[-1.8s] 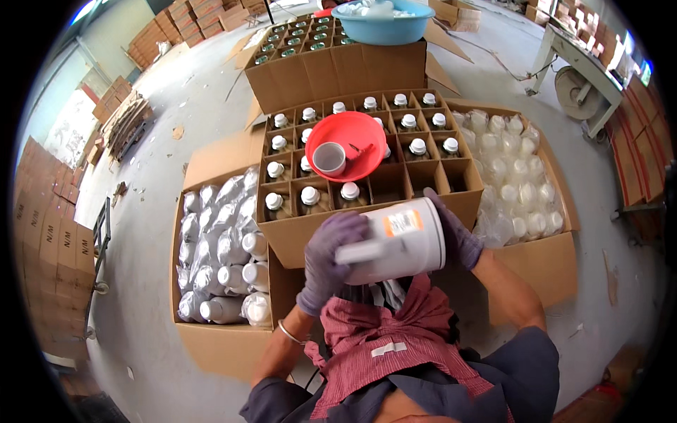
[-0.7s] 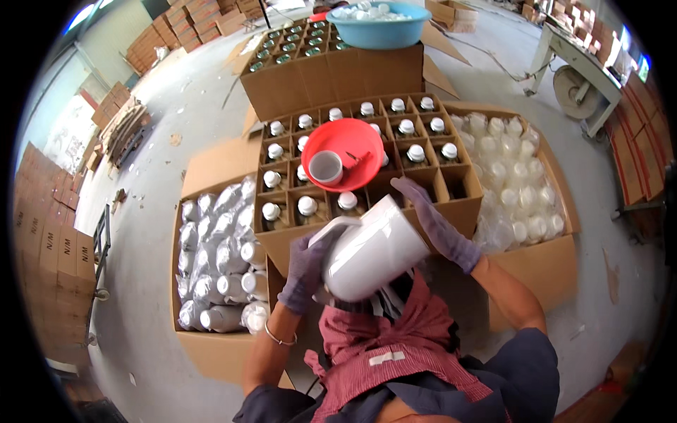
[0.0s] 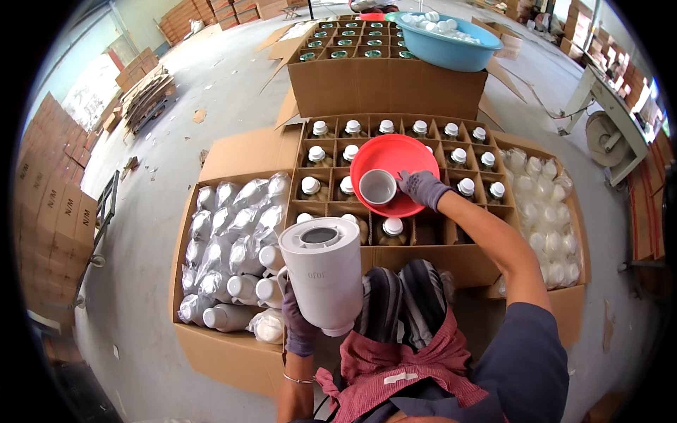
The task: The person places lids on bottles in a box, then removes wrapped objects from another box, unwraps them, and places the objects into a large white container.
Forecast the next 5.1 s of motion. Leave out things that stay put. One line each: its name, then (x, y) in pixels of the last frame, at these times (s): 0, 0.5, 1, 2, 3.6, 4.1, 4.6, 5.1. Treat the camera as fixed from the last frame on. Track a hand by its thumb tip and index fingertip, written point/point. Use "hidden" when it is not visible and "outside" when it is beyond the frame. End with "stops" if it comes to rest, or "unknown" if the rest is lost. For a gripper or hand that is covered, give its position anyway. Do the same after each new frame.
pale lavender thermos jug: (324, 275) (364, 295) (383, 328) (309, 238) (409, 339) (415, 342) stops
pale lavender cup lid: (378, 187) (378, 187) (378, 187) (377, 178) (423, 299) stops
red two-pronged wrench: (405, 180) (431, 263) (438, 329) (424, 181) stops
clear plastic bag: hidden hidden hidden hidden (534, 278) (545, 241) (466, 166) (420, 241)
left hand: (308, 289)/(309, 274) (352, 296)/(350, 273) (357, 296)/(370, 295) (333, 282)/(335, 274) (397, 285)/(405, 283) (437, 251)/(443, 228) (446, 197)/(446, 184) (378, 281)/(378, 267)
right hand: (411, 188)/(403, 179) (428, 254)/(422, 249) (439, 326)/(445, 312) (380, 199)/(380, 155) (537, 273)/(545, 274) (565, 209)/(557, 206) (482, 143)/(481, 118) (457, 269)/(460, 261)

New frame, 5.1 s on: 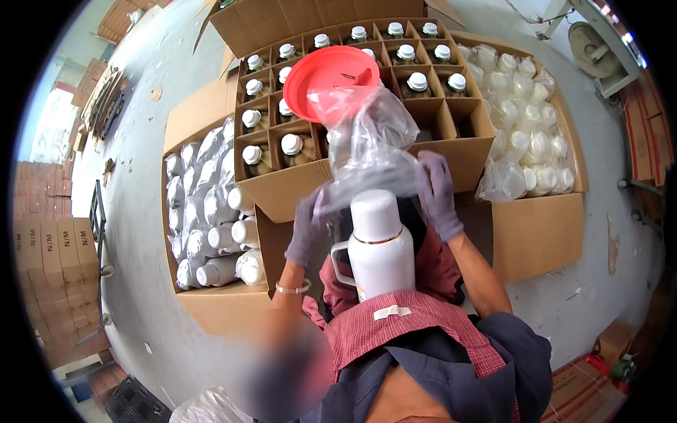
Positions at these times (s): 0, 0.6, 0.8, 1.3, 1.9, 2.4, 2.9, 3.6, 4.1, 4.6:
pale lavender thermos jug: (382, 263) (378, 266) (380, 273) (346, 213) (391, 177) (430, 162) (535, 162) hidden hidden hidden
pale lavender cup lid: (374, 216) (373, 218) (365, 221) (283, 150) (323, 141) (379, 119) (513, 124) hidden hidden hidden
clear plastic bag: (367, 148) (364, 239) (366, 248) (329, 205) (381, 176) (419, 161) (526, 157) hidden hidden hidden
cream thermos shell with handle: hidden hidden hidden (509, 185) (516, 180) (512, 185) (615, 191) (501, 146) (353, 183) (347, 220)
cream cup lid: hidden hidden hidden (526, 171) (538, 167) (534, 163) (625, 242) (575, 242) (486, 214) (373, 278)
cream base cap with black center: hidden hidden hidden hidden hidden hidden (604, 160) (449, 116) (283, 167) (330, 163)
left hand: (328, 200)/(330, 185) (331, 311)/(338, 294) (325, 272)/(326, 259) (286, 230)/(296, 230) (349, 215)/(349, 206) (391, 202)/(383, 198) (515, 172)/(516, 173) (421, 107)/(435, 101) (283, 181)/(283, 161) (332, 182)/(326, 182)
right hand: (418, 174)/(419, 164) (425, 304)/(422, 298) (437, 306)/(433, 300) (515, 184)/(509, 172) (523, 176)/(539, 164) (535, 158)/(523, 155) (610, 242)/(626, 247) (547, 281)/(544, 203) (514, 194)/(460, 174) (403, 261)/(406, 223)

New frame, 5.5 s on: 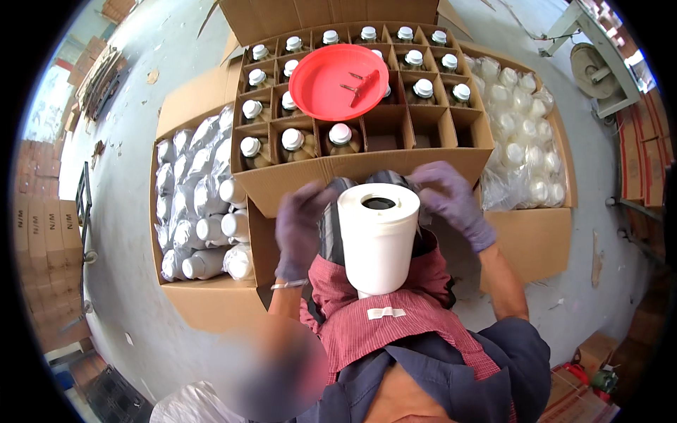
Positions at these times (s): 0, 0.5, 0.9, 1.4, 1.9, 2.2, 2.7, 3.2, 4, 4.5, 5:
cream base cap with black center: (379, 204) (383, 203) (372, 211) (360, 200) (353, 154) (340, 108) (396, 162) (358, 116) (377, 105) (382, 89) (344, 80)
left hand: (313, 196)/(333, 186) (300, 201)/(316, 183) (324, 199)/(335, 177) (296, 198)/(303, 177) (350, 178)/(340, 129) (305, 127)/(342, 110) (391, 203)/(399, 158) (346, 130)/(365, 126) (352, 96)/(377, 101) (400, 116)/(392, 79) (365, 115)/(362, 83)
right hand: (411, 208)/(410, 192) (417, 192)/(415, 170) (407, 216)/(398, 177) (420, 185)/(421, 164) (379, 124)/(378, 101) (353, 142)/(346, 109) (394, 158)/(374, 131) (364, 125)/(377, 87) (393, 122)/(377, 93) (370, 113)/(380, 69) (401, 85)/(406, 73)

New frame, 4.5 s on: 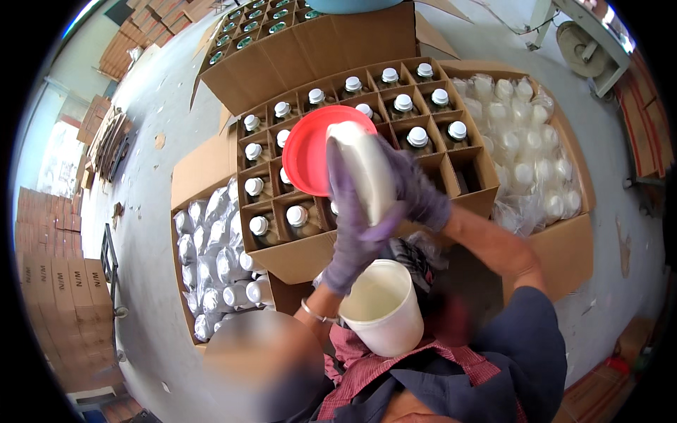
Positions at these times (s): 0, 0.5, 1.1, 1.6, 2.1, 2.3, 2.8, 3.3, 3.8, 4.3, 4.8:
cream thermos shell with handle: (382, 309) (382, 309) (382, 309) (382, 309) (362, 333) (346, 336) (337, 319) (321, 324) (320, 323) (324, 309) (342, 301)
cream cup lid: (399, 352) (399, 352) (399, 352) (399, 352) (422, 340) (400, 334) (394, 351) (386, 361) (386, 361) (410, 316) (406, 321)
cream base cap with black center: (365, 174) (333, 155) (331, 168) stops
silver glass thermos liner: (418, 143) (417, 140) (422, 117) (342, 224) (314, 317) (317, 316) (324, 312) (332, 308) (344, 315) (361, 305) (368, 304)
left hand: (386, 207)/(374, 160) (360, 187)/(351, 155) (368, 165)/(350, 133) (325, 259)/(279, 169) (318, 323)/(306, 300) (336, 335)/(324, 317) (339, 329)/(330, 310) (344, 325)/(332, 307) (333, 323)/(324, 304) (328, 319)/(321, 299) (323, 295)/(324, 274)
right hand: (359, 198)/(361, 148) (395, 140)/(398, 123) (477, 109)/(479, 91) (407, 215)/(388, 215) (430, 344)/(425, 308) (400, 345)/(400, 288) (393, 347)/(376, 294) (327, 347)/(311, 292) (350, 350)/(340, 300) (415, 333)/(405, 312) (414, 334)/(410, 291)

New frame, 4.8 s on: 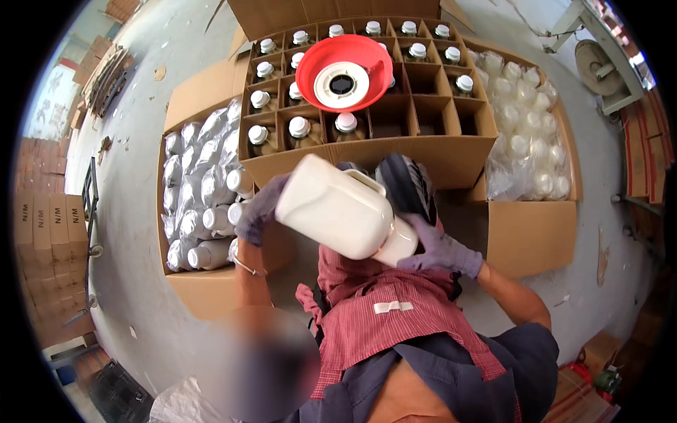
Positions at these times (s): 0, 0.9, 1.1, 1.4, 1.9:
cream thermos shell with handle: (334, 208) (381, 226) stops
cream cup lid: (397, 243) (384, 276) stops
cream base cap with black center: (341, 85) (349, 91) (356, 95) (367, 96) (399, 126)
silver glass thermos liner: (361, 215) (379, 207) stops
left hand: (315, 201)/(318, 183) (336, 130)/(342, 123) (320, 98)/(347, 96) (360, 104)/(341, 70) (389, 127)/(381, 89)
right hand: (404, 260)/(402, 214) (368, 84)/(357, 81) (376, 114)/(365, 96) (403, 93)/(367, 78) (412, 123)/(390, 78)

